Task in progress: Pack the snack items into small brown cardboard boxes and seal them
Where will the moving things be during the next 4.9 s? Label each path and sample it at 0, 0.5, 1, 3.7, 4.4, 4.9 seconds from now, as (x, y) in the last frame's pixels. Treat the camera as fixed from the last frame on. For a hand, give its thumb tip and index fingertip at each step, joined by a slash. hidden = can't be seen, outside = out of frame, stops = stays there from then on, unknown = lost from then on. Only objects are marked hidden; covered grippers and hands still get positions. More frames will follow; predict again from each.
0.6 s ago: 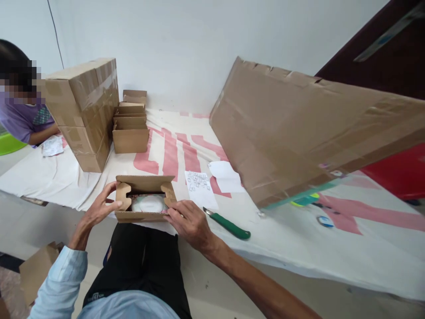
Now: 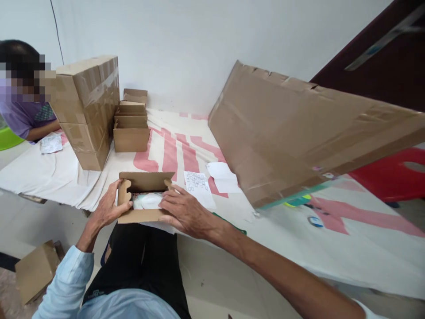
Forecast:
small brown cardboard box: (145, 198) (147, 199) (152, 200) (156, 191) stops
pink snack packet: (146, 201) (143, 203) (147, 205) (167, 117) (150, 141) (130, 152)
left hand: (131, 203)/(124, 179) (127, 201)/(121, 179) (130, 225)/(121, 182) (153, 133)/(149, 104) (141, 149)/(140, 134) (128, 155)/(123, 143)
right hand: (159, 217)/(166, 215) (161, 205)/(159, 201) (163, 210)/(149, 196) (207, 107)/(183, 101) (164, 137)/(158, 135) (177, 158)/(164, 156)

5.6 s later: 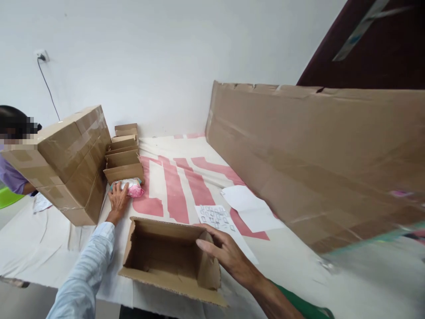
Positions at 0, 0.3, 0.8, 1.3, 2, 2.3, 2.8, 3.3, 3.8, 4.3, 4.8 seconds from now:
small brown cardboard box: (173, 260) (177, 259) (178, 260) (175, 250) (144, 239) (142, 231) (142, 222) (119, 203) (123, 203) stops
pink snack packet: (129, 188) (130, 185) (126, 185) (124, 189) (120, 190) (120, 190) (120, 190) hidden hidden hidden hidden
taped brown cardboard box: hidden hidden hidden hidden (65, 240) (65, 240) (65, 240) (65, 240) (65, 240) (73, 247) (145, 264)
left hand: (127, 196)/(129, 185) (128, 192)/(130, 182) (121, 193)/(124, 180) (129, 197)/(125, 188) (111, 245)/(107, 226) (114, 241)/(108, 222) (134, 269)/(133, 257) (131, 220)/(129, 225) (138, 231)/(135, 226) (48, 246)/(49, 241) (114, 312)/(112, 250)
right hand: (195, 238)/(185, 230) (200, 241)/(190, 228) (203, 242)/(192, 230) (203, 242)/(197, 234) (159, 236)/(150, 225) (166, 219)/(170, 221) (163, 204)/(164, 205) (139, 194)/(139, 186) (165, 255)/(165, 237) (133, 275)/(132, 250) (174, 264)/(174, 239)

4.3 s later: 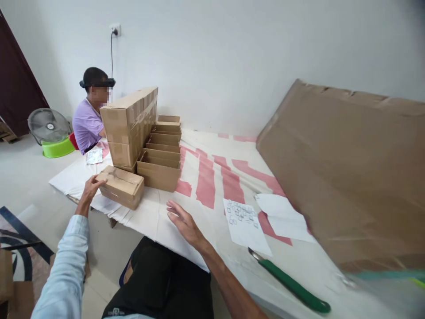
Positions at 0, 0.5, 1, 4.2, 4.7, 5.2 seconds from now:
green utility knife: (290, 282) (290, 282) (290, 282) (290, 282) (290, 282) (284, 267)
taped brown cardboard box: (121, 186) (172, 214) (183, 214) (161, 211) (167, 214) (170, 216)
left hand: (109, 178)/(105, 177) (148, 229)/(148, 198) (164, 237)/(159, 199) (148, 222)/(139, 199) (146, 226)/(139, 198) (149, 228)/(143, 204)
right hand: (168, 212)/(165, 201) (200, 217)/(202, 205) (223, 214)/(218, 210) (244, 220)/(244, 225) (253, 230)/(252, 236) (281, 270)/(284, 270)

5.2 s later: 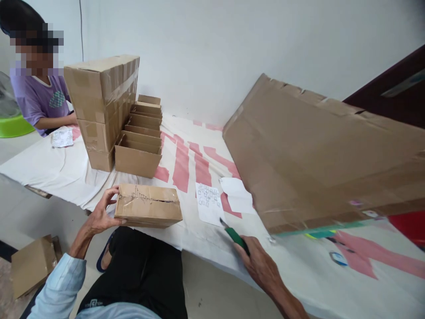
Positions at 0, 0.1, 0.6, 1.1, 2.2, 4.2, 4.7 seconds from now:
green utility knife: (236, 237) (238, 227) (162, 202) (165, 196) (228, 242) stops
taped brown cardboard box: (148, 206) (150, 206) (150, 209) (151, 209) (150, 208) (81, 251) (52, 287)
blue snack packet: hidden hidden hidden hidden (151, 211) hidden (175, 193)
left hand: (126, 221)/(120, 195) (127, 222)/(123, 195) (128, 226)/(127, 194) (127, 224)/(126, 190) (128, 207)/(124, 182) (40, 311)/(24, 243) (24, 314)/(23, 276)
right hand: (235, 241)/(236, 239) (233, 230)/(230, 226) (168, 200)/(163, 206) (167, 193)/(177, 201) (175, 231)/(174, 235) unknown

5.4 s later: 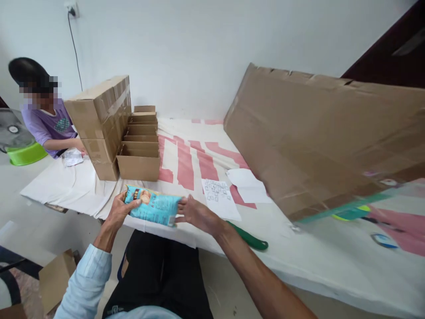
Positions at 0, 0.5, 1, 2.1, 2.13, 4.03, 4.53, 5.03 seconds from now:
small brown cardboard box: (139, 162) (139, 162) (139, 162) (139, 162) (139, 162) (142, 147) (143, 143) (144, 139)
blue snack packet: (153, 206) (159, 184) (170, 151) (168, 174) (168, 174) (192, 194) stops
left hand: (145, 201)/(143, 195) (148, 184)/(145, 178) (153, 162)/(146, 156) unknown
right hand: (178, 199)/(168, 207) (175, 186)/(172, 189) (194, 151)/(190, 154) (183, 171)/(189, 176) (183, 171)/(189, 176) (199, 203)/(195, 202) (201, 203)/(195, 204) (200, 204)/(195, 206)

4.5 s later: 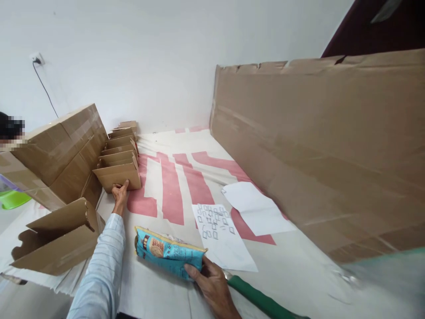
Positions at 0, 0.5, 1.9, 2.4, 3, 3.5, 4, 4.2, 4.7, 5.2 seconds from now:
green utility knife: (262, 300) (262, 300) (262, 300) (262, 300) (262, 300) (262, 300) (262, 300) (262, 300) (242, 278) (310, 289)
blue snack packet: (169, 253) (169, 253) (116, 199) (92, 211) hidden hidden hidden hidden hidden hidden
open brown cardboard box: (58, 237) (58, 237) (58, 237) (75, 290) (102, 215) (101, 207) (100, 193) (105, 188) (109, 181) (109, 186)
right hand: (185, 262)/(182, 258) (184, 263)/(183, 260) (128, 196)/(134, 195) (128, 270)/(128, 240) (127, 205)/(127, 196) (119, 214)/(126, 192) (139, 248)/(136, 231) (165, 276)/(157, 262) (250, 289)/(246, 274) (306, 291)/(302, 280)

